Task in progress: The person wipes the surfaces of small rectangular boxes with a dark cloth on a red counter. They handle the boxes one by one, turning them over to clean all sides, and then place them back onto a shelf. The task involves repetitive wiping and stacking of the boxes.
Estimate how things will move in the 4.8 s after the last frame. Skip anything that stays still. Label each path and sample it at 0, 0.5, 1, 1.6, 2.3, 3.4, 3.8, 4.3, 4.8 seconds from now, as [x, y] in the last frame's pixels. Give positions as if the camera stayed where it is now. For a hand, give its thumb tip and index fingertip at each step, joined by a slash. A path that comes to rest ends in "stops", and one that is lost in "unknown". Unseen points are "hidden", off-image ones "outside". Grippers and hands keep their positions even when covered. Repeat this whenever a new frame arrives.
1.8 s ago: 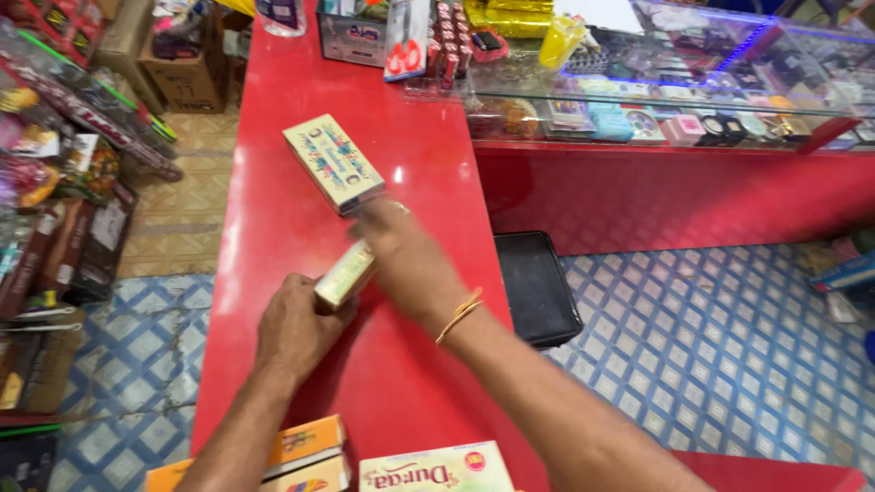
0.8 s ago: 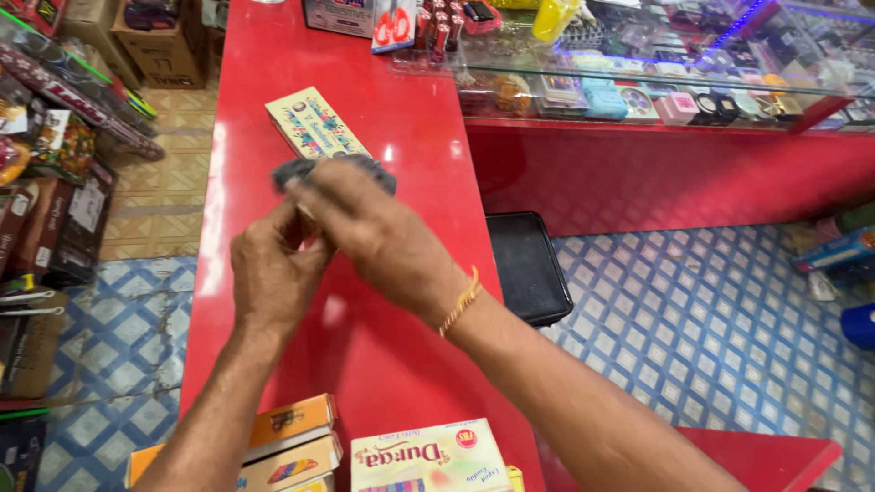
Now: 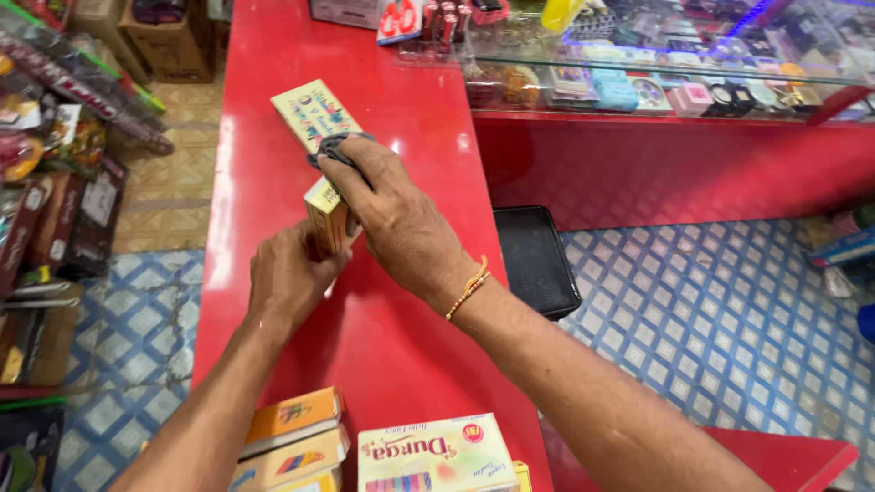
dark grey cloth: [335, 149] [324, 159] [410, 175] [381, 166] [376, 152] [351, 211] [347, 237] [324, 253] [357, 217]
yellow A.M. bangle box: [328, 216] [324, 234] [330, 232] [332, 228] [328, 202] [337, 231] [353, 243] [361, 229] [345, 254]
left hand: [341, 242]/[328, 227] [332, 255]/[317, 239] [335, 259]/[316, 242] [334, 256]/[319, 245] [330, 226]/[304, 199] [369, 284]/[324, 243] [360, 306]/[318, 244] [356, 304]/[314, 249] [357, 304]/[311, 252]
right hand: [364, 201]/[327, 155] [368, 198]/[334, 142] [362, 219]/[338, 182] [368, 223]/[329, 183] [399, 188]/[375, 139] [349, 253]/[349, 218] [352, 237]/[341, 213] [351, 284]/[324, 256] [366, 228]/[345, 202]

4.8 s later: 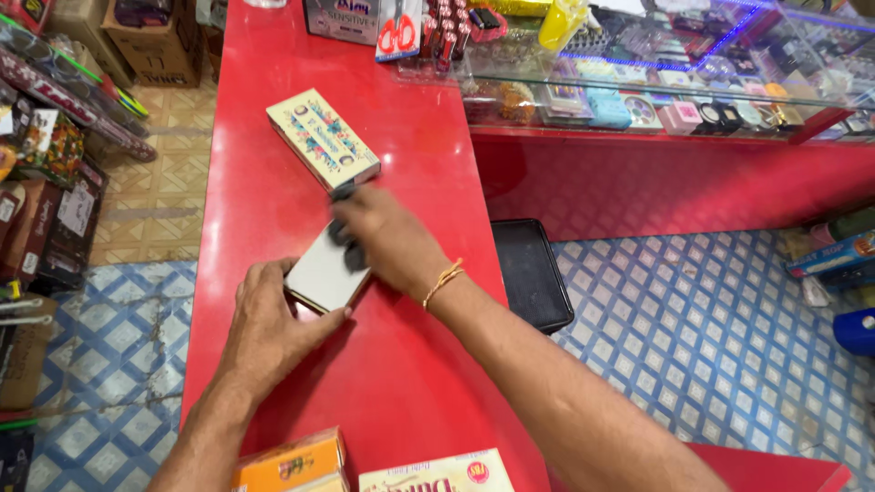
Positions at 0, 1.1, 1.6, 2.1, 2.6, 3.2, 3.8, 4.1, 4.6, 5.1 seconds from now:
dark grey cloth: [344, 230] [363, 187] [434, 237] [413, 163] [338, 109] [353, 156] [339, 193] [390, 308] [413, 278] [406, 289]
yellow A.M. bangle box: [332, 267] [383, 274] [371, 253] [321, 172] [342, 199] [300, 129] [310, 80] [284, 142] [340, 140] [352, 119]
left hand: [344, 318]/[297, 264] [381, 272]/[381, 229] [339, 206]/[379, 221] [281, 146]/[325, 147] [297, 133]/[284, 105] [249, 89]/[307, 89] [314, 141]/[306, 94] [306, 179]/[255, 129] [369, 168]/[304, 138] [364, 206]/[310, 127]
right hand: [353, 240]/[332, 214] [387, 174]/[367, 176] [393, 158]/[361, 165] [418, 92]/[412, 55] [335, 116]/[318, 75] [317, 183]/[300, 118] [361, 170]/[332, 126] [393, 228]/[370, 218] [376, 210]/[396, 157] [390, 230]/[411, 188]

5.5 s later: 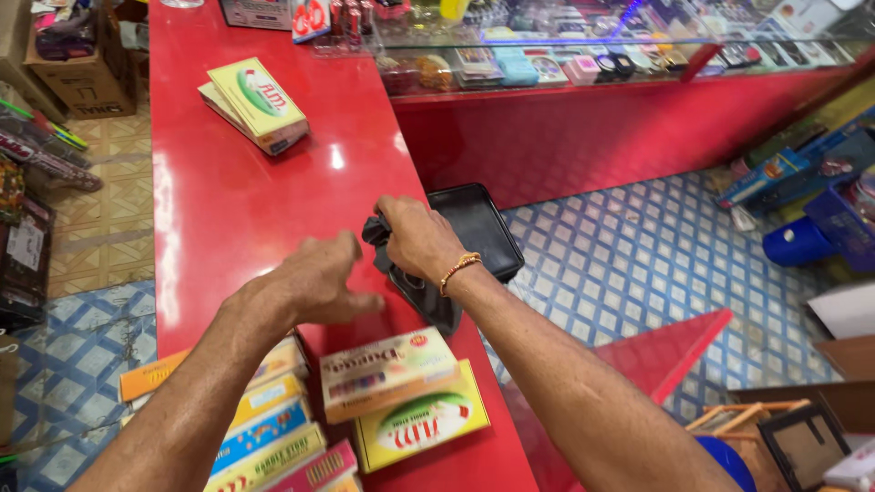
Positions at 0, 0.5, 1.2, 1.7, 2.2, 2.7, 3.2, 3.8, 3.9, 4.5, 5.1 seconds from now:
dark grey cloth: [407, 277] [396, 252] [232, 262] [294, 200] [284, 225] [283, 204] [227, 203] [314, 165] [289, 166] [325, 205] [221, 185]
cream Durga box: [388, 369] [407, 364] [288, 234] [275, 246] [278, 241] [261, 255] [227, 223] [245, 228] [260, 212] [272, 191] [254, 186]
left hand: [376, 312]/[346, 256] [375, 381]/[369, 332] [302, 306]/[262, 266] [309, 301]/[256, 274] [312, 309]/[260, 276] [304, 312]/[228, 284] [254, 277]/[231, 267] [272, 270]/[255, 251] [277, 268]/[262, 246] [251, 248]/[237, 218] [256, 207]/[238, 181]
right hand: [395, 230]/[383, 211] [411, 224]/[392, 202] [273, 281]/[247, 239] [327, 233]/[297, 198] [305, 262]/[268, 214] [320, 224]/[293, 188] [279, 226]/[232, 178] [287, 218]/[252, 187] [321, 176]/[299, 141] [320, 245]/[329, 199] [280, 204]/[224, 157]

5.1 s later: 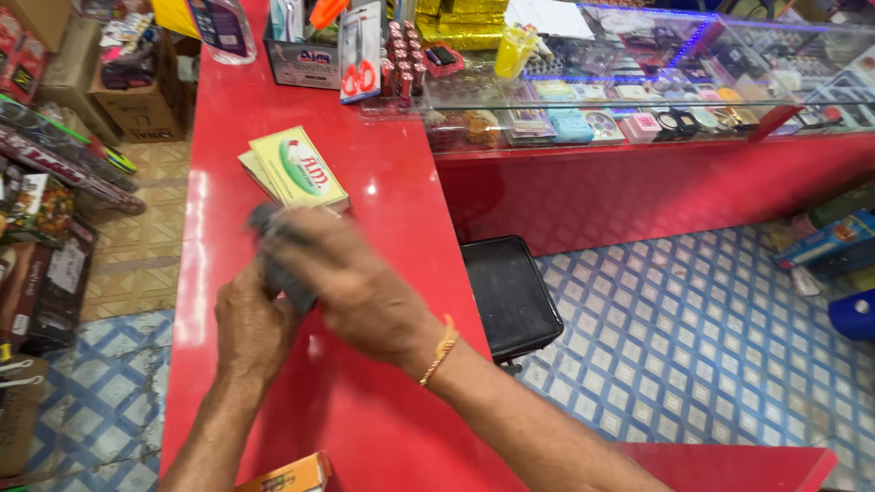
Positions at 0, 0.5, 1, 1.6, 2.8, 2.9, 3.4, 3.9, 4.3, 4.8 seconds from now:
dark grey cloth: [280, 257] [325, 247] [351, 239] [282, 282] [277, 292] [332, 239] [378, 269] [331, 197] [312, 252] [402, 287]
cream Durga box: [316, 278] [311, 268] [326, 288] [334, 263] [338, 266] [324, 288] [337, 267] [324, 287] [325, 284] [349, 273]
left hand: [309, 270]/[295, 242] [319, 286]/[313, 258] [361, 326]/[290, 307] [328, 336]/[281, 296] [333, 331]/[286, 295] [336, 338]/[285, 296] [363, 308]/[300, 261] [340, 262]/[310, 243] [335, 285]/[318, 254] [330, 303]/[319, 277]
right hand: [333, 274]/[286, 231] [340, 243]/[318, 220] [380, 233]/[343, 207] [305, 316]/[286, 293] [338, 321]/[290, 291] [364, 267]/[334, 231] [390, 261]/[392, 233] [371, 229]/[353, 176] [369, 268]/[325, 215] [425, 274]/[407, 231]

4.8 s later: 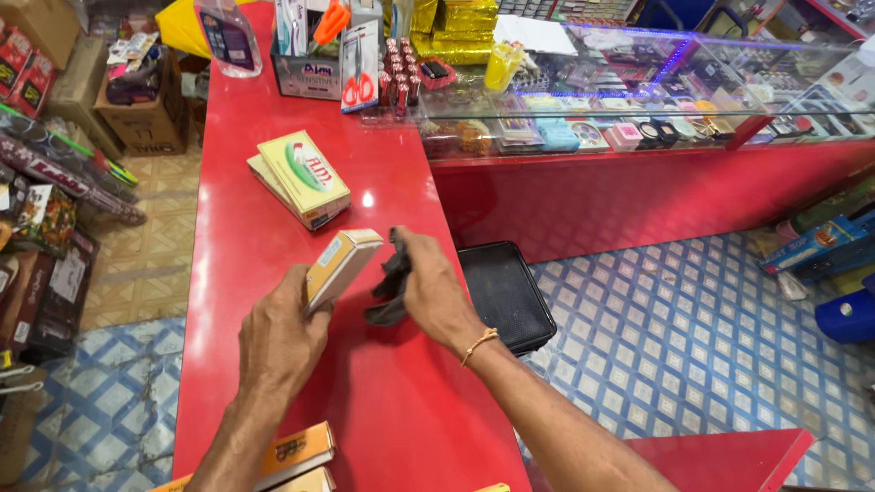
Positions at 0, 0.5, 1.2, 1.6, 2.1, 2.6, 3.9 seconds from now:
dark grey cloth: [392, 280] [319, 247] [378, 237] [323, 281] [335, 264] [376, 241] [368, 248]
cream Durga box: [340, 268] [280, 315] [337, 294] [347, 282] [341, 287] [331, 294] [327, 304]
left hand: [323, 297]/[311, 272] [294, 334]/[280, 318] [337, 354]/[296, 283] [328, 351]/[294, 298] [336, 353]/[295, 292] [337, 357]/[292, 313] [334, 364]/[290, 325]
right hand: [414, 267]/[396, 226] [306, 304]/[268, 266] [402, 221]/[383, 181] [322, 338]/[306, 290] [356, 316]/[320, 274] [359, 287]/[347, 238] [357, 312]/[328, 263]

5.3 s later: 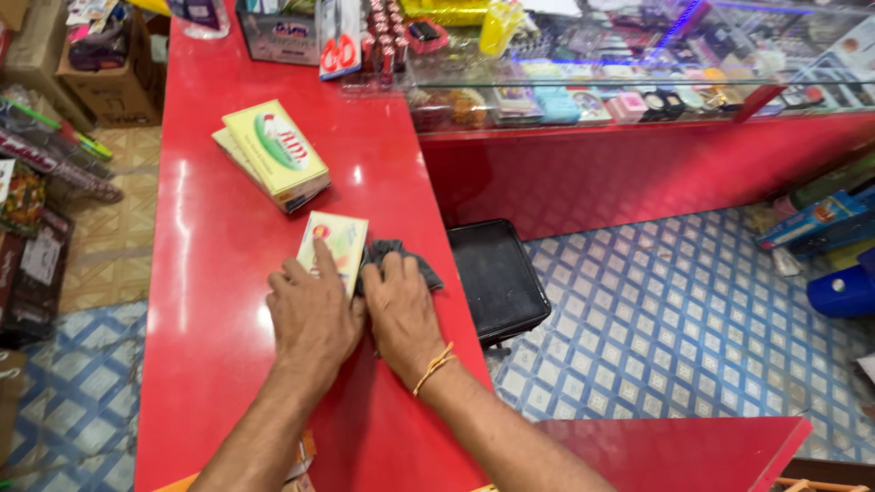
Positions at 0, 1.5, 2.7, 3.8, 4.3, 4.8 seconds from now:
dark grey cloth: [394, 260] [330, 250] [454, 363] [320, 312] [288, 304] [310, 277]
cream Durga box: [331, 254] [231, 187] [270, 161] stops
yellow A.M. bangle box: hidden hidden outside [298, 309] [331, 284] [319, 298]
left hand: [363, 304]/[311, 236] [245, 211]/[222, 205] outside/[428, 385] [309, 362]/[287, 335] [323, 355]/[272, 324] [331, 357]/[277, 330]
right hand: [380, 300]/[370, 282] [302, 234]/[311, 214] [448, 321]/[450, 307] [332, 292]/[320, 269] [316, 317]/[302, 283] [322, 309]/[320, 284]

